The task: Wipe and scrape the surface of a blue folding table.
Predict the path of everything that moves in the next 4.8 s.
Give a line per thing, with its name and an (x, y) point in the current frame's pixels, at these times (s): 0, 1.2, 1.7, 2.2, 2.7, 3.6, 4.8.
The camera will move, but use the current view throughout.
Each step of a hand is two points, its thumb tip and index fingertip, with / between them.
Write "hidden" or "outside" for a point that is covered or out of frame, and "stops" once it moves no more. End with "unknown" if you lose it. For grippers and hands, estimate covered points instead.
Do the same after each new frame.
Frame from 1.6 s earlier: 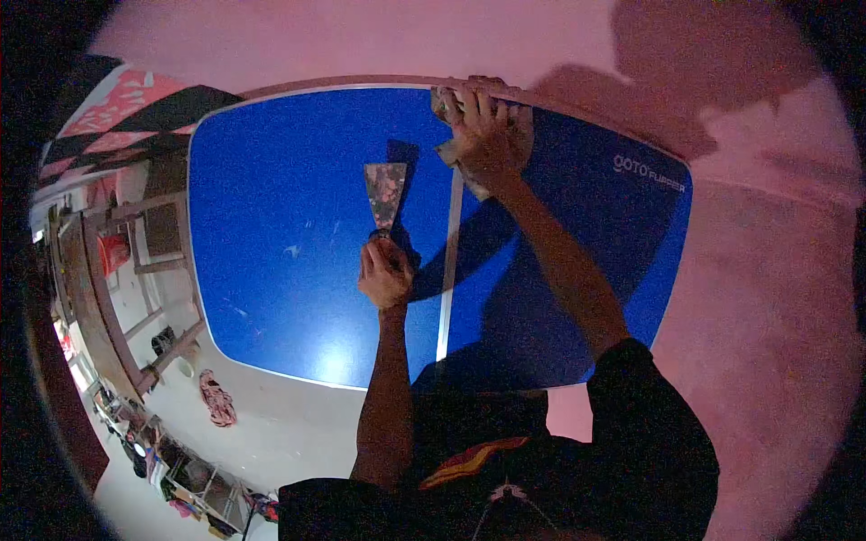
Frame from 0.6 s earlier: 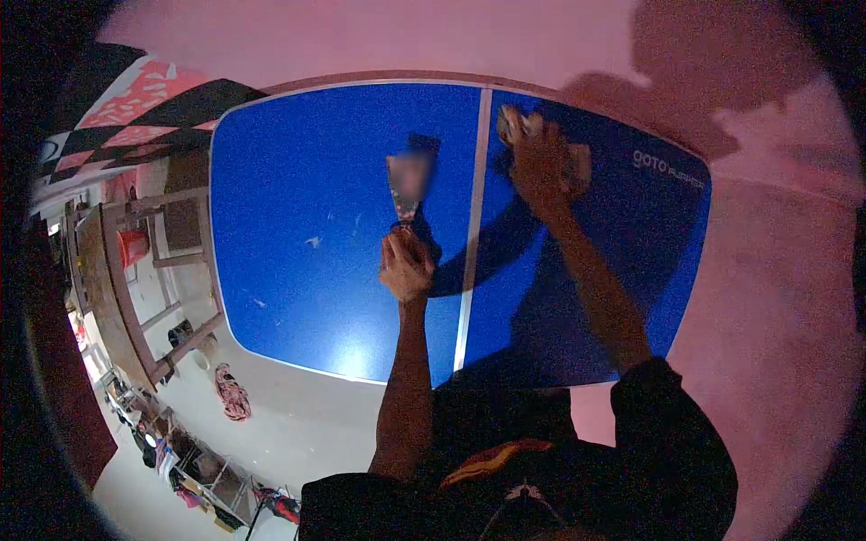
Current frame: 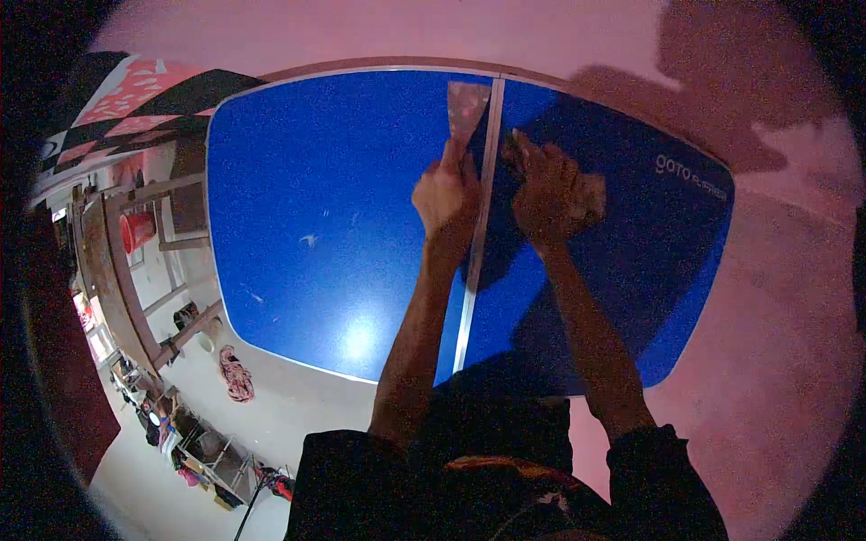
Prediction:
metal scraper with wooden handle: (461, 130) (394, 179) (394, 179) (394, 180) (395, 177) (381, 179) (371, 180)
stained grey cloth: (558, 183) (526, 133) (514, 107) (519, 113) (468, 128) (510, 121) (492, 108)
left hand: (466, 161)/(457, 140) (409, 217)/(390, 201) (421, 220)/(386, 200) (405, 215)/(389, 195) (410, 216)/(392, 192) (407, 208)/(383, 199) (392, 212)/(377, 199)
right hand: (534, 174)/(523, 131) (494, 126)/(474, 92) (485, 96)/(478, 78) (477, 98)/(475, 80) (451, 116)/(458, 89) (492, 114)/(496, 81) (477, 100)/(468, 78)

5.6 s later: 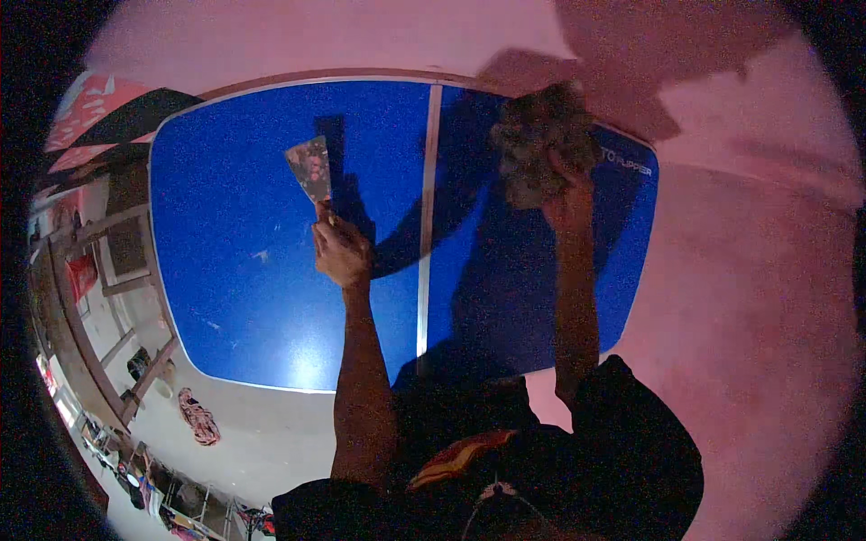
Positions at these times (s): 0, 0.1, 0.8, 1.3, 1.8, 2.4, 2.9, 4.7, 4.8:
metal scraper with wooden handle: (317, 191) (317, 188) (318, 186) (356, 233) stops
stained grey cloth: (541, 146) (536, 158) (597, 213) (687, 350) (484, 496) outside outside (199, 422) (202, 428)
left hand: (335, 219)/(324, 212) (335, 218)/(324, 212) (339, 209)/(320, 197) (479, 300)/(461, 253) (359, 526)/(369, 490) outside unknown
right hand: (565, 151)/(559, 124) (570, 156)/(563, 130) (655, 227)/(645, 200) (770, 342)/(767, 292) (635, 466)/(633, 443) outside outside (214, 419)/(214, 416) (211, 429)/(211, 426)

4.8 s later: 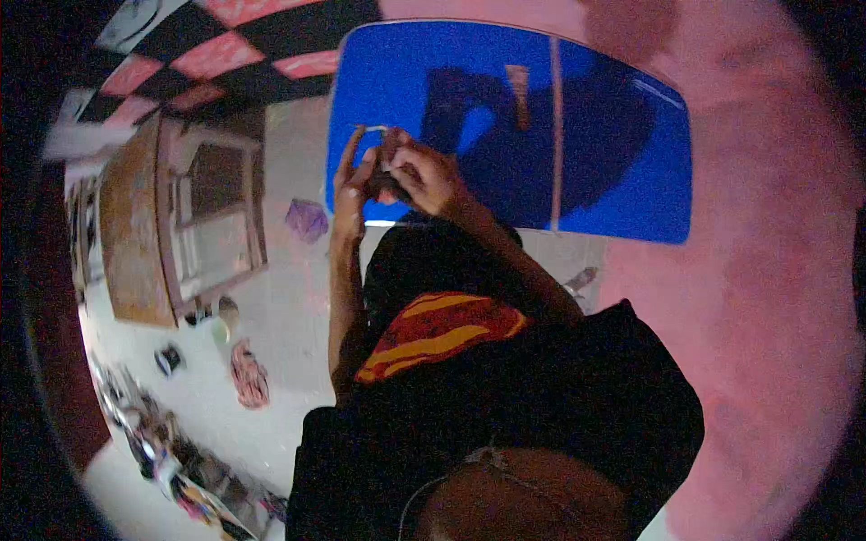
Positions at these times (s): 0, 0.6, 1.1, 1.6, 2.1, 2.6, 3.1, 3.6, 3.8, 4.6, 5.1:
stained grey cloth: (387, 168) (360, 173) (256, 164) (288, 156) (430, 84) (428, 85) (447, 149) (450, 153) (449, 133) (447, 118) (442, 147)
left hand: (378, 158)/(366, 129) (348, 165)/(331, 118) (184, 162)/(173, 110) (176, 185)/(152, 151) (327, 151)/(322, 128) (346, 172)/(341, 151) (430, 219)/(431, 203) (431, 217)/(430, 209) (423, 165)/(420, 157) (421, 161)/(430, 143) (422, 195)/(428, 179)
right hand: (396, 171)/(399, 166) (429, 150)/(424, 133) (360, 149)/(343, 144) (413, 134)/(399, 125) (485, 1)/outside (423, 104)/(413, 90) (474, 217)/(466, 203) (470, 219)/(464, 212) (472, 162)/(468, 154) (470, 153)/(470, 144) (474, 185)/(467, 171)

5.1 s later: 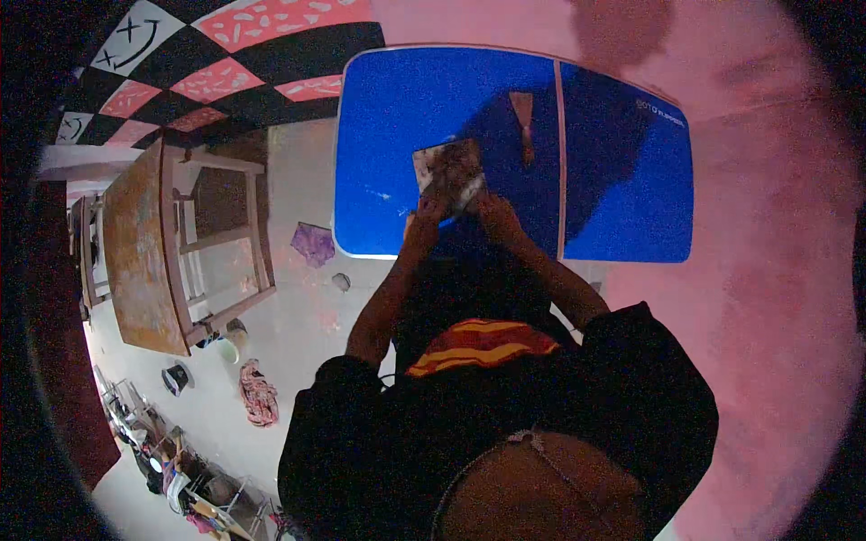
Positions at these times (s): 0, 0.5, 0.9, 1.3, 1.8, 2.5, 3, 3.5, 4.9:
metal scraper with wooden handle: (524, 123) (524, 123) (524, 123) (524, 123) (524, 123) (524, 123) (521, 128) (540, 151) (539, 150)
stained grey cloth: (451, 176) (436, 197) (432, 195) (444, 202) (465, 270) (446, 271) (429, 173) (453, 172) (432, 127)
left hand: (431, 224)/(437, 208) (412, 210)/(409, 202) (392, 233)/(386, 227) (393, 249)/(396, 236) (444, 273)/(454, 257) (437, 275)/(441, 265) (441, 201)/(432, 180) (462, 188)/(466, 164) (446, 143)/(444, 123)
right hand: (482, 213)/(476, 199) (454, 185)/(452, 169) (449, 202)/(438, 193) (449, 184)/(441, 180) (502, 261)/(487, 249) (518, 188)/(523, 184) (513, 146)/(525, 139) (538, 178)/(545, 172) (539, 179)/(547, 170)

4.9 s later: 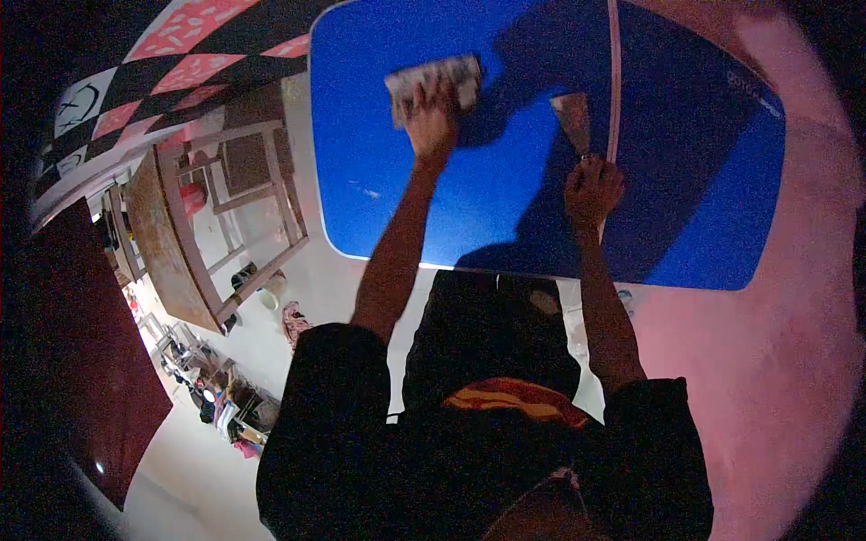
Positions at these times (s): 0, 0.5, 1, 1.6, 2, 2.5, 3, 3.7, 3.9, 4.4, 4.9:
metal scraper with wooden handle: (578, 135) (580, 139) (622, 197) (695, 309) (722, 247) (731, 229) (718, 230) (719, 230) (724, 231) (720, 228) (725, 235)
stained grey cloth: (433, 89) (494, 238) (539, 258) (633, 264) (622, 198) (586, 10) (577, 51) (604, 32) (741, 119) (724, 130) (747, 194)
left hand: (454, 109)/(450, 83) (499, 257)/(505, 227) (541, 274)/(560, 257) (627, 281)/(650, 271) (626, 213)/(640, 193) (598, 31)/(603, 7) (596, 68)/(591, 38) (627, 49)/(628, 25) (742, 121)/(747, 108) (713, 141)/(715, 136) (745, 195)/(743, 176)
right hand: (580, 166)/(592, 155) (583, 165)/(593, 155) (608, 208)/(617, 204) (677, 310)/(680, 306) (706, 252)/(711, 249) (712, 243)/(714, 241) (695, 249)/(702, 246) (699, 247)/(701, 247) (701, 246)/(703, 246) (698, 246)/(702, 244) (705, 263)/(714, 250)

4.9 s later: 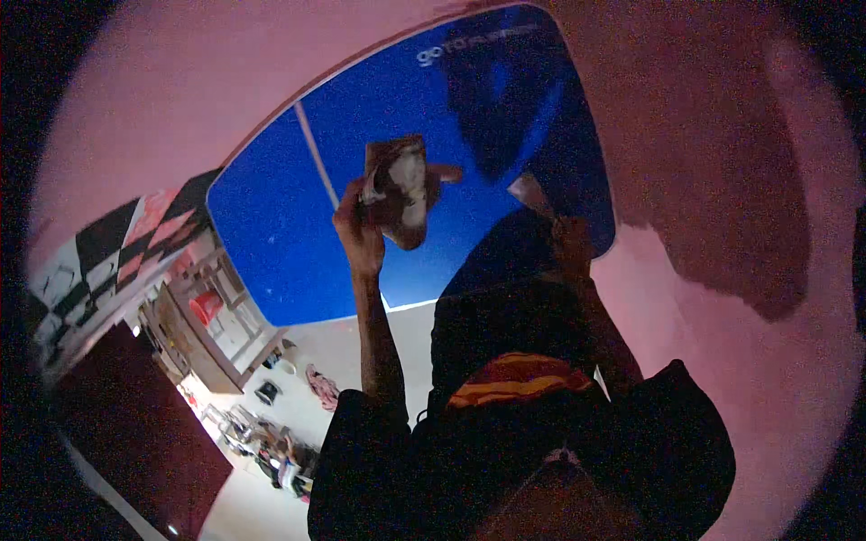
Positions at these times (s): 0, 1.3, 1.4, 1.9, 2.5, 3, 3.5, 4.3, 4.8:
metal scraper with wooden handle: (539, 202) (387, 223) (387, 223) (387, 223) (371, 210) (369, 213) (365, 215) (375, 217) (391, 207)
stained grey cloth: (398, 189) (460, 243) (455, 236) (477, 243) (526, 187) (477, 91) (601, 57) (467, 139) (471, 146)
left hand: (370, 203)/(372, 183) (439, 241)/(433, 215) (443, 236)/(446, 209) (471, 225)/(473, 213) (438, 210)/(420, 190) (392, 232)/(383, 238) (403, 225)/(378, 226) (406, 235)/(374, 229) (410, 233)/(389, 229)
right hand: (557, 237)/(555, 219) (465, 238)/(463, 186) (454, 251)/(445, 201) (472, 272)/(457, 227) (520, 213)/(504, 194) (477, 116)/(456, 102) (553, 45)/(561, 23) (465, 131)/(463, 114) (477, 159)/(474, 137)

